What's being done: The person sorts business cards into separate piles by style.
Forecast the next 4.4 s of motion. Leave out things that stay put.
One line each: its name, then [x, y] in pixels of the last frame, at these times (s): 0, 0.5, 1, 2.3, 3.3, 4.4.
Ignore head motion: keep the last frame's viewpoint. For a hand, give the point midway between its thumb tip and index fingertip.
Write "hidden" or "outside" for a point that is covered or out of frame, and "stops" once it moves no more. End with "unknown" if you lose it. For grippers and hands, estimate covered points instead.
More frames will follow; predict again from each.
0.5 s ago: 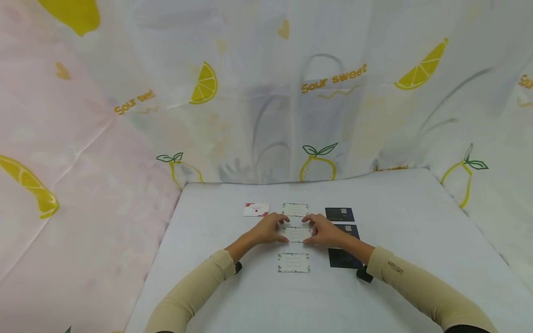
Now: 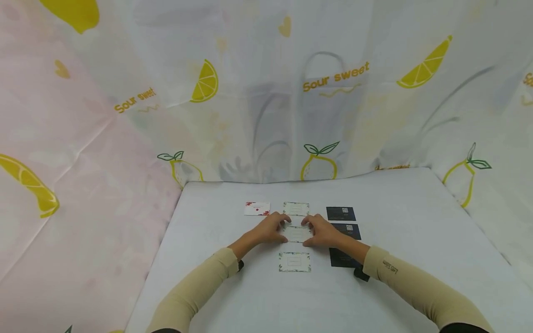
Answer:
white card with green floral border: [297, 234] [296, 235] [296, 234] [295, 225] [296, 217] [297, 207]
left hand: [285, 233] [285, 235] [285, 235] [282, 227] [283, 217] [285, 207]
right hand: [298, 235] [298, 237] [298, 233] [296, 226] [298, 219] [298, 208]

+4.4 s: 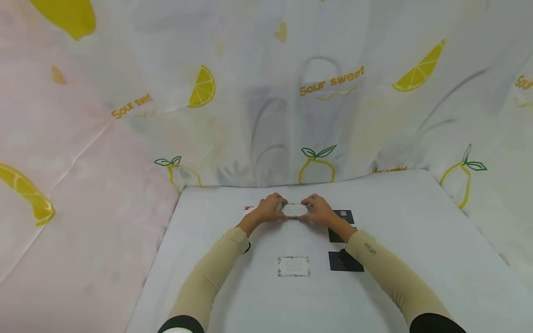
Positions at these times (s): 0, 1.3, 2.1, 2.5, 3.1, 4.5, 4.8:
left hand: [283, 211] [283, 214] [282, 214] [282, 214] [283, 213] [287, 226] [287, 236]
right hand: [296, 211] [297, 214] [297, 214] [297, 214] [298, 213] [300, 225] [296, 234]

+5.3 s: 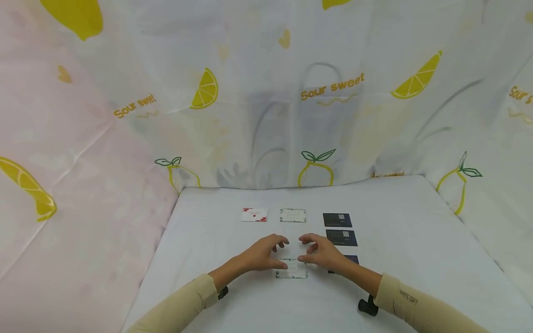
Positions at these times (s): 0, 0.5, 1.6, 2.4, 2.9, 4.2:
white card with green floral border: [291, 269] [292, 269] [291, 265] [292, 253] [290, 242] [293, 213]
left hand: [285, 257] [280, 268] [279, 264] [278, 255] [278, 244] [282, 215]
right hand: [294, 251] [291, 264] [293, 260] [293, 250] [292, 245] [296, 214]

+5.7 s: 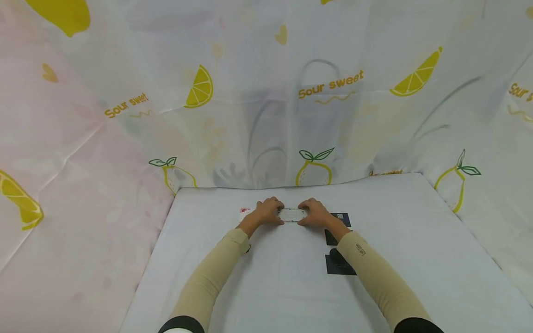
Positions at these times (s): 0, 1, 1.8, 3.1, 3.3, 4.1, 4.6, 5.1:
left hand: [280, 216] [280, 216] [302, 215] [319, 217] stops
right hand: [294, 216] [296, 214] [329, 211] [334, 215] stops

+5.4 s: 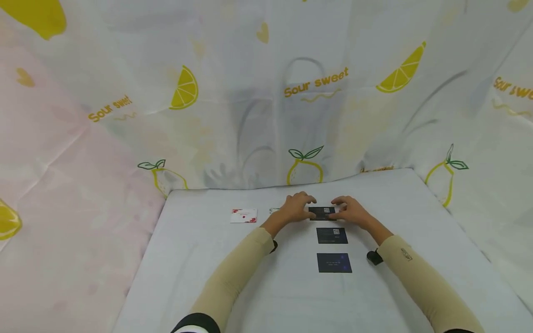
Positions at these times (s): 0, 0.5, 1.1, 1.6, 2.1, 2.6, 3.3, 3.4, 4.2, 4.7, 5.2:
dark card with QR code: [331, 236] [331, 236] [331, 235] [331, 236] [330, 235] [329, 231] [325, 226] [325, 224] [324, 214] stops
left hand: [311, 209] [309, 229] [317, 233] [319, 234] [317, 237] [319, 234] [315, 228] [315, 228] [315, 217] stops
right hand: [326, 210] [334, 225] [331, 236] [331, 238] [331, 232] [331, 225] [327, 229] [327, 228] [326, 217] stops

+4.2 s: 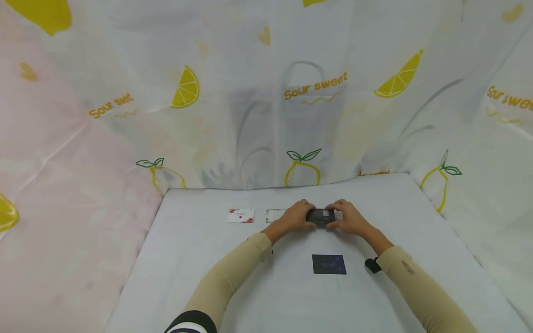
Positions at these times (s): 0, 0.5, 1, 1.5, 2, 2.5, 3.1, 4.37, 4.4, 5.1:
dark blue card with text: [329, 265] [329, 265] [329, 265] [329, 265] [329, 265] [329, 265] [329, 265] [327, 266] [327, 266] [323, 254]
left hand: [311, 218] [310, 215] [309, 216] [308, 216] [309, 216] [315, 218] [311, 245] [312, 268] [312, 268] [312, 257]
right hand: [323, 219] [321, 214] [320, 216] [320, 216] [322, 215] [330, 217] [330, 237] [328, 268] [328, 269] [325, 251]

